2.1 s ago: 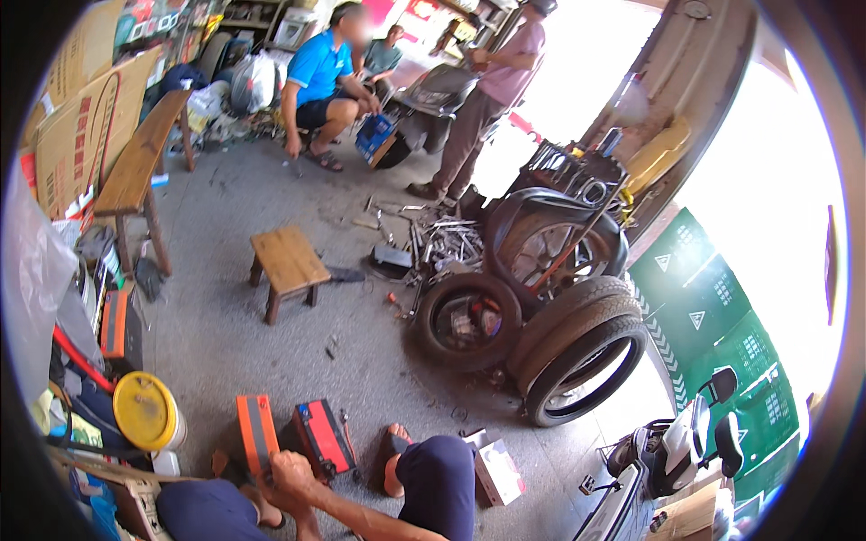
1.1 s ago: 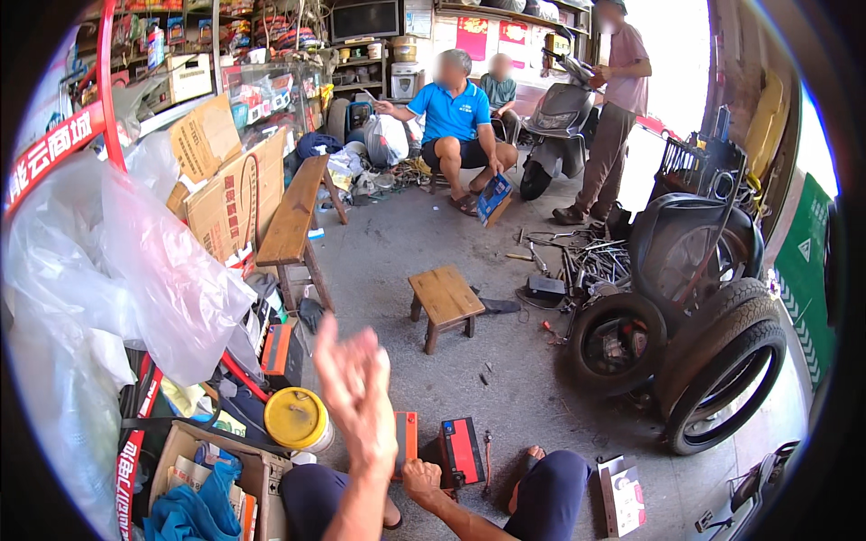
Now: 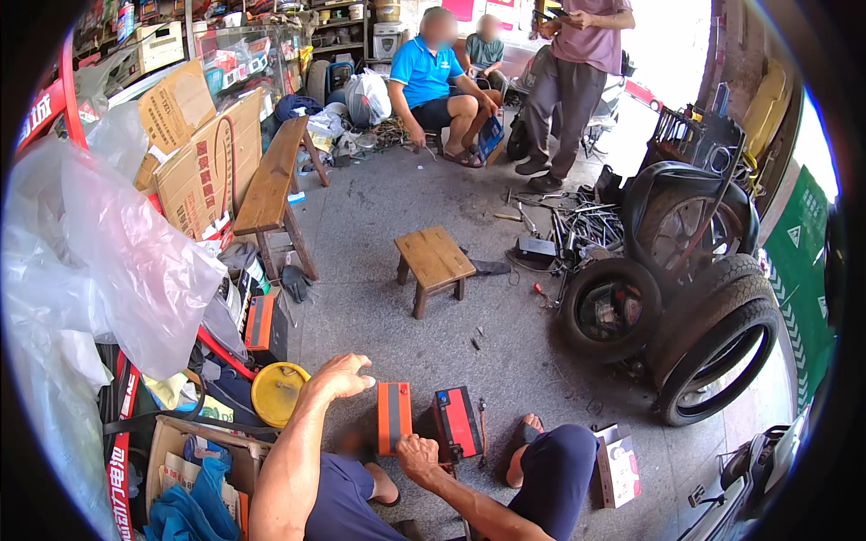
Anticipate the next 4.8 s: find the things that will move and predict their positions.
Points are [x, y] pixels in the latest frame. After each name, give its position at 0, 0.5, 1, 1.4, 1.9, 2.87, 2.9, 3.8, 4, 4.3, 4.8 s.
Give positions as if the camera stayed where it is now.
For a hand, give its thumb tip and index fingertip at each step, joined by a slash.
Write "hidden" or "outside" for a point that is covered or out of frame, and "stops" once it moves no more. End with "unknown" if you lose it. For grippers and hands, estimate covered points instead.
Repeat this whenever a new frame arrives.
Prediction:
left hand: [371, 384]/[366, 364] [372, 387]/[368, 369] [373, 387]/[369, 369] [373, 387]/[369, 370] [388, 379]/[380, 366] [411, 452]/[409, 452] stops

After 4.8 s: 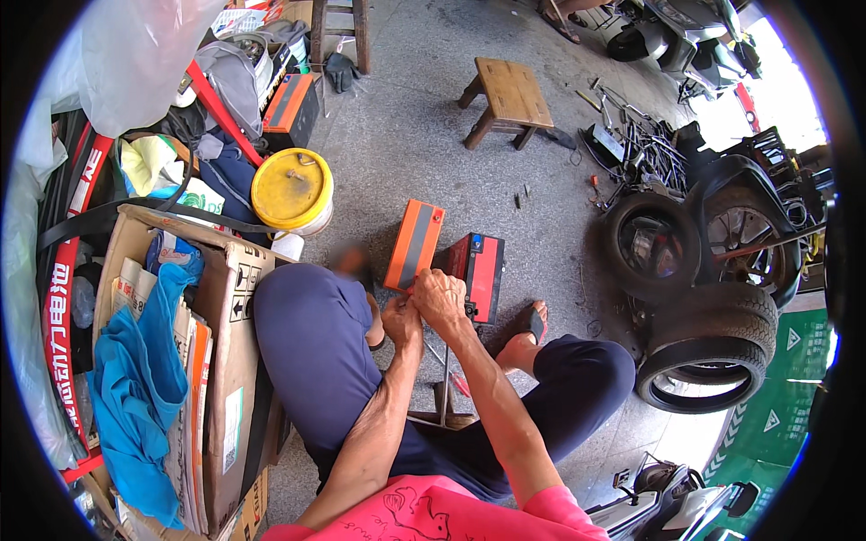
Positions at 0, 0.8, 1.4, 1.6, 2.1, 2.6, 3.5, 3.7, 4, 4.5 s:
metal T-handle socket wrench: [445, 384] [445, 370] [480, 382] [536, 322] [492, 274] [490, 266] [456, 285] [464, 296] [482, 274] [483, 265]
short red battery cable: hidden [436, 315] [436, 316] [449, 322] [430, 315] [432, 315] [430, 315] [434, 316] [442, 317] [462, 319]
left hand: [413, 292]/[411, 292] [413, 292]/[410, 299] [419, 291]/[419, 289] [433, 298]/[438, 292] [409, 288]/[407, 281] [415, 286]/[410, 282] [416, 286]/[408, 291] [414, 286]/[409, 287] [426, 289]/[416, 284] [449, 264]/[444, 253]
right hand: [418, 284]/[428, 287] [435, 425]/[435, 420] [504, 387]/[504, 380] [551, 338]/[550, 327] [511, 271]/[511, 258] [506, 268]/[506, 256] [482, 307]/[466, 279] [486, 313]/[470, 284] [481, 305]/[471, 279] [491, 236]/[511, 237]

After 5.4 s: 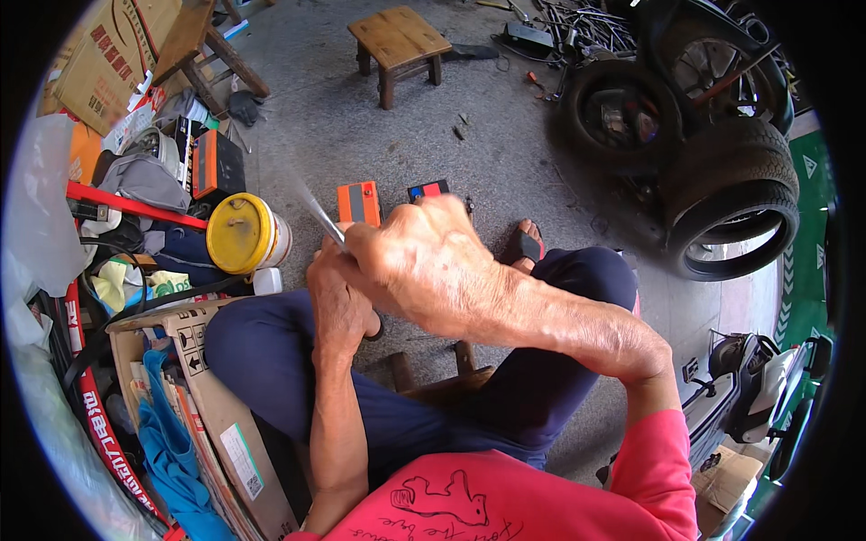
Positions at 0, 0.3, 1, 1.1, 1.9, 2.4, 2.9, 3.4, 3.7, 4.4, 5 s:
metal T-handle socket wrench: [341, 238] [322, 230] [333, 230] [325, 230] [333, 238] [321, 261] [349, 253] [337, 264] [322, 257] [387, 198] [405, 216]
left hand: [368, 246]/[359, 241] [354, 247]/[354, 240] [355, 248]/[355, 238] [356, 246]/[354, 237] [368, 262]/[364, 245] [372, 265]/[363, 250] [370, 253]/[365, 245] [373, 262]/[361, 248] [390, 256]/[365, 234] [407, 254]/[406, 244] [442, 259]/[438, 259]
right hand: [367, 265]/[370, 255] [364, 249]/[350, 221] [358, 244]/[365, 222] [362, 249]/[360, 224] [364, 269]/[357, 241] [362, 266]/[349, 237] [353, 229]/[358, 207] [368, 263]/[359, 241] [355, 275]/[357, 272] [409, 215]/[410, 196] [438, 223]/[442, 212]

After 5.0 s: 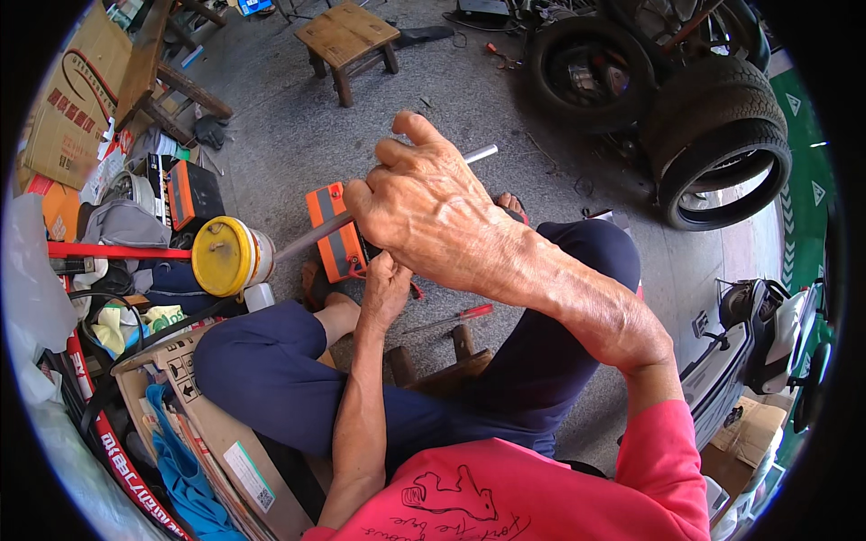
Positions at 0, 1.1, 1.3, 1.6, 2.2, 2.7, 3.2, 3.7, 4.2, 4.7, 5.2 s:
metal T-handle socket wrench: [352, 216] [412, 234] [415, 232] [420, 226] [394, 250] [397, 247] [430, 254] [458, 306] [444, 286] [408, 279] [419, 267]
left hand: [413, 250]/[411, 250] [422, 256]/[420, 244] [410, 269]/[412, 249] [417, 267]/[418, 245] [410, 254]/[409, 243] [413, 257]/[414, 248] [411, 267]/[412, 250] [423, 265]/[407, 242] [428, 264]/[417, 244] [439, 249]/[430, 234] [444, 249]/[436, 251]
right hand: [388, 217]/[387, 205] [433, 229]/[433, 218] [433, 225]/[431, 212] [441, 223]/[433, 208] [424, 256]/[404, 235] [425, 250]/[407, 230] [461, 266]/[444, 244] [521, 367]/[502, 347] [504, 320]/[486, 300] [426, 295]/[428, 278] [409, 291]/[437, 307]

